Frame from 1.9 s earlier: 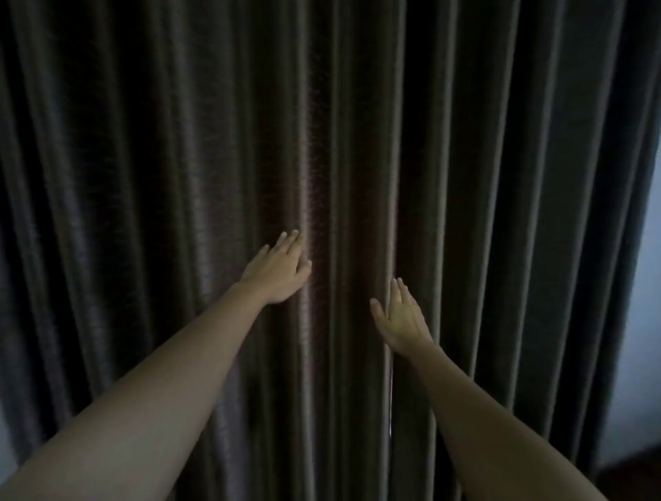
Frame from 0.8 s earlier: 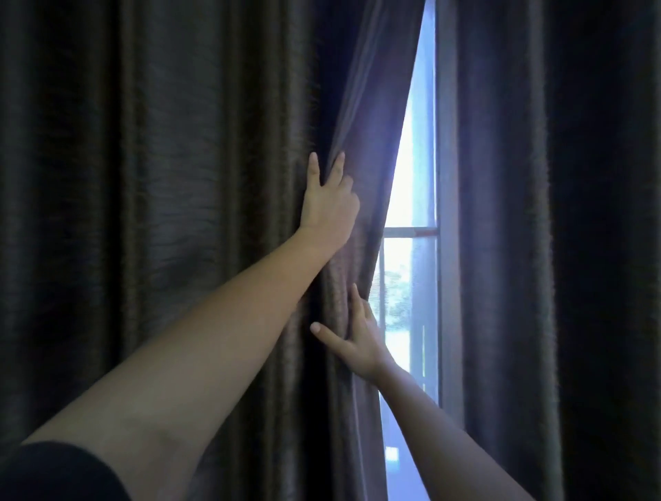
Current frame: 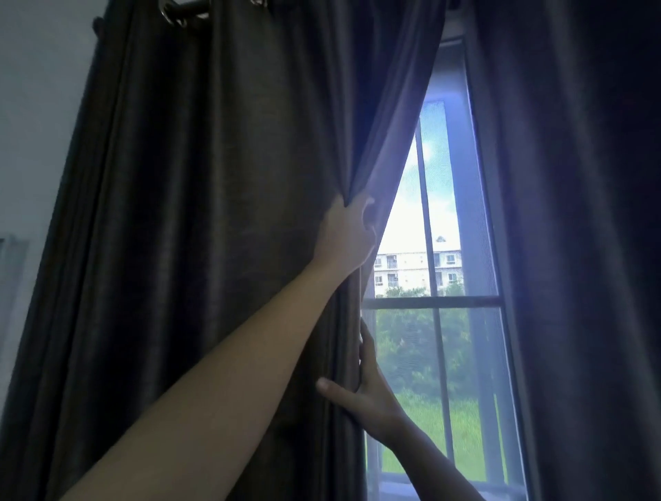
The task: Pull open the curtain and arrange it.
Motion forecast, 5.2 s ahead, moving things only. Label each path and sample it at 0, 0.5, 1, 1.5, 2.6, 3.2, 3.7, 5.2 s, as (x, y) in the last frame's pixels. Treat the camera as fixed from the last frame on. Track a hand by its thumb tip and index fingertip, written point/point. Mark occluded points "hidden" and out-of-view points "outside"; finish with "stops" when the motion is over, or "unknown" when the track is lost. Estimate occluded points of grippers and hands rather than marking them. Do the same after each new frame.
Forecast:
dark brown curtain panel: (222, 227) (190, 233) (157, 182) (119, 177) (131, 253) (102, 257) (108, 250) (84, 219)
left hand: (365, 216)/(367, 192) (304, 231)/(304, 186) (200, 233)/(199, 187) (107, 236)/(107, 193) (108, 344)/(88, 329) (96, 352)/(102, 323) (123, 299)/(114, 271) (128, 260)/(106, 233)
right hand: (317, 387)/(353, 319) (253, 370)/(294, 306) (136, 361)/(196, 299) (18, 364)/(103, 301) (131, 322)/(143, 313) (105, 210)/(172, 198) (118, 207)/(175, 185) (115, 136)/(161, 110)

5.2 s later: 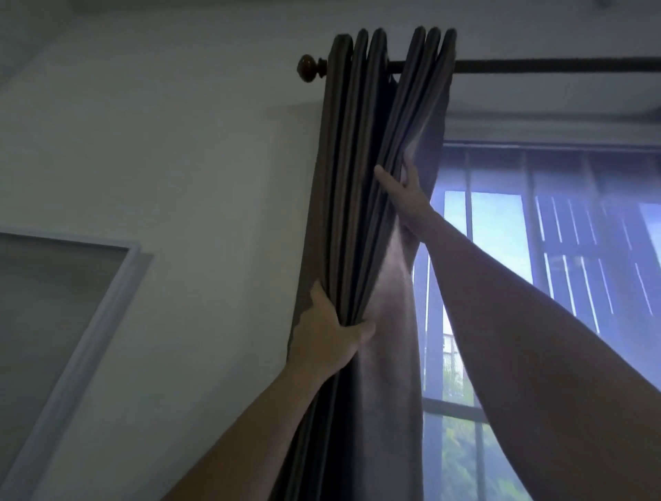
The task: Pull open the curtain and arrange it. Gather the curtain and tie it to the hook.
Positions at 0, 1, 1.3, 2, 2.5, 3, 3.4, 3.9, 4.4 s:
dark brown curtain panel: (367, 263) (358, 278) (382, 286) outside hidden hidden hidden hidden hidden
left hand: (371, 323)/(325, 277) (360, 335)/(303, 281) (387, 339)/(313, 276) outside outside outside outside outside outside
right hand: (372, 169)/(403, 152) (375, 176)/(388, 172) (421, 203)/(428, 200) outside outside outside outside outside outside

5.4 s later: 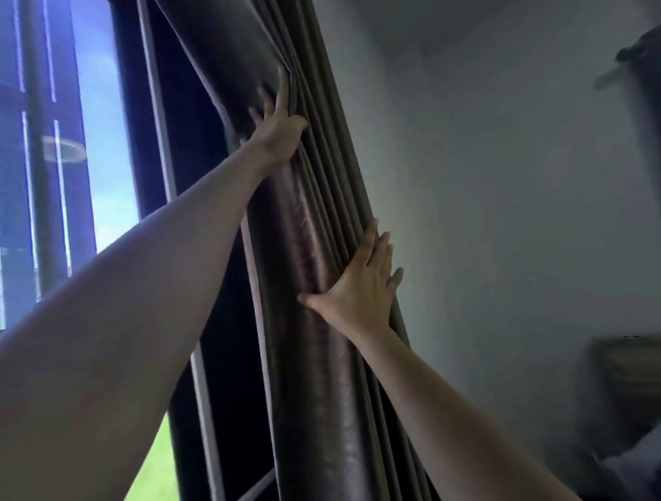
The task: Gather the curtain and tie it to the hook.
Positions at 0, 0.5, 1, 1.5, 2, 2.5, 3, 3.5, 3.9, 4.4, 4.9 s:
dark brown curtain panel: (315, 238) (337, 252) (338, 236) (347, 272) (378, 317) (410, 317) (466, 423) (477, 434) (456, 432) (456, 438) (433, 432)
right hand: (301, 291)/(378, 218) (321, 297)/(357, 222) (332, 292)/(343, 220) (380, 245)/(348, 238) (336, 360)/(330, 377) (332, 388)/(315, 325) outside outside outside/(346, 462) outside (357, 483)/(366, 401)

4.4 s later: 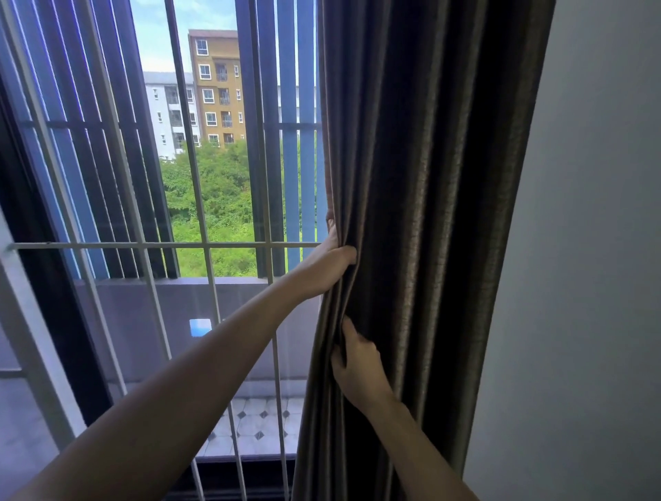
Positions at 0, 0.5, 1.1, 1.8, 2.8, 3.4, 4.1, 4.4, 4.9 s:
dark brown curtain panel: (418, 248) (405, 235) (416, 253) (402, 235) (418, 264) (401, 260) (394, 252) (393, 249) (383, 243)
left hand: (356, 260)/(355, 254) (346, 251)/(353, 227) (366, 258)/(367, 232) (348, 262)/(353, 243) (393, 269)/(373, 235) (370, 274)/(371, 253) (423, 284)/(397, 246) (392, 278)/(387, 237) (371, 286)/(378, 282)
right hand: (336, 346)/(334, 310) (388, 262)/(431, 222) (355, 345)/(350, 305) (397, 255)/(428, 216) (365, 368)/(357, 311) (404, 326)/(393, 290) (362, 354)/(367, 307) (377, 348)/(363, 301) (377, 283)/(376, 271)

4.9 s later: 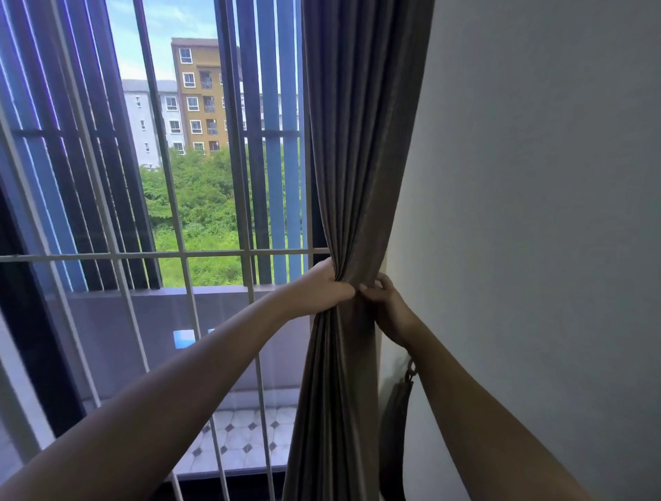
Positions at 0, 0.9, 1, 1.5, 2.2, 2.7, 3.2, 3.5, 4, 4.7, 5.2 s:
dark brown curtain panel: (359, 248) (370, 256) (375, 260) (385, 254) (386, 254) (440, 294) (482, 303) (478, 298) (427, 297) (384, 298) (367, 297)
brown fabric tieback strap: (393, 439) (393, 439) (393, 439) (393, 439) (393, 439) (398, 442) (400, 444) (398, 437) (312, 393) (302, 384) (343, 441)
left hand: (348, 291)/(353, 287) (353, 270)/(339, 236) (357, 269)/(341, 237) (372, 281)/(366, 248) (389, 291)/(396, 268) (382, 341)/(383, 343) (414, 387)/(405, 387) (416, 397)/(414, 400) (360, 364)/(353, 367) (341, 347)/(324, 352) (367, 378)/(356, 399)
right hand: (355, 288)/(356, 276) (365, 308)/(360, 298) (366, 312)/(364, 298) (331, 336)/(364, 303) (361, 328)/(378, 316) (428, 334)/(444, 313) (466, 320)/(478, 310) (462, 319)/(472, 315) (418, 331)/(423, 320) (374, 327)/(384, 309) (355, 312)/(367, 302)

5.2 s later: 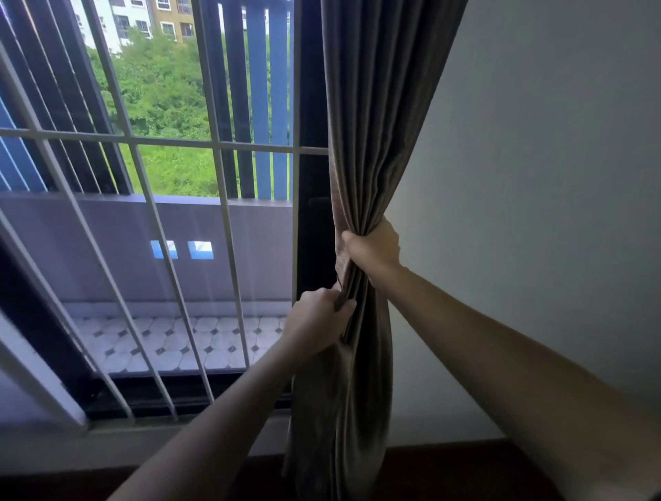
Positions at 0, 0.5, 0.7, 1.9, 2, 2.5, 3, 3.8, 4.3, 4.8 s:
dark brown curtain panel: (362, 212) (360, 190) (360, 189) (358, 186) (358, 185) (355, 196) (354, 237) (365, 235) (373, 237) (381, 229)
brown fabric tieback strap: (322, 356) (347, 298) (356, 297) (382, 292) (385, 289) (376, 296) (370, 304) (380, 295) (360, 302) (363, 317)
left hand: (352, 298)/(339, 318) (381, 306)/(381, 331) (399, 308)/(395, 331) (382, 283)/(346, 270) (387, 279)/(352, 269) (354, 278)/(352, 286) (352, 285)/(351, 294) (370, 296)/(361, 311) (373, 313)/(368, 297) (357, 289)/(354, 272)
right hand: (346, 227)/(360, 217) (346, 205)/(355, 206) (348, 204)/(351, 207) (342, 203)/(347, 212) (342, 202)/(345, 212) (342, 228)/(340, 215) (373, 312)/(369, 294) (378, 274)/(378, 277) (367, 305)/(358, 289) (354, 313)/(352, 283)

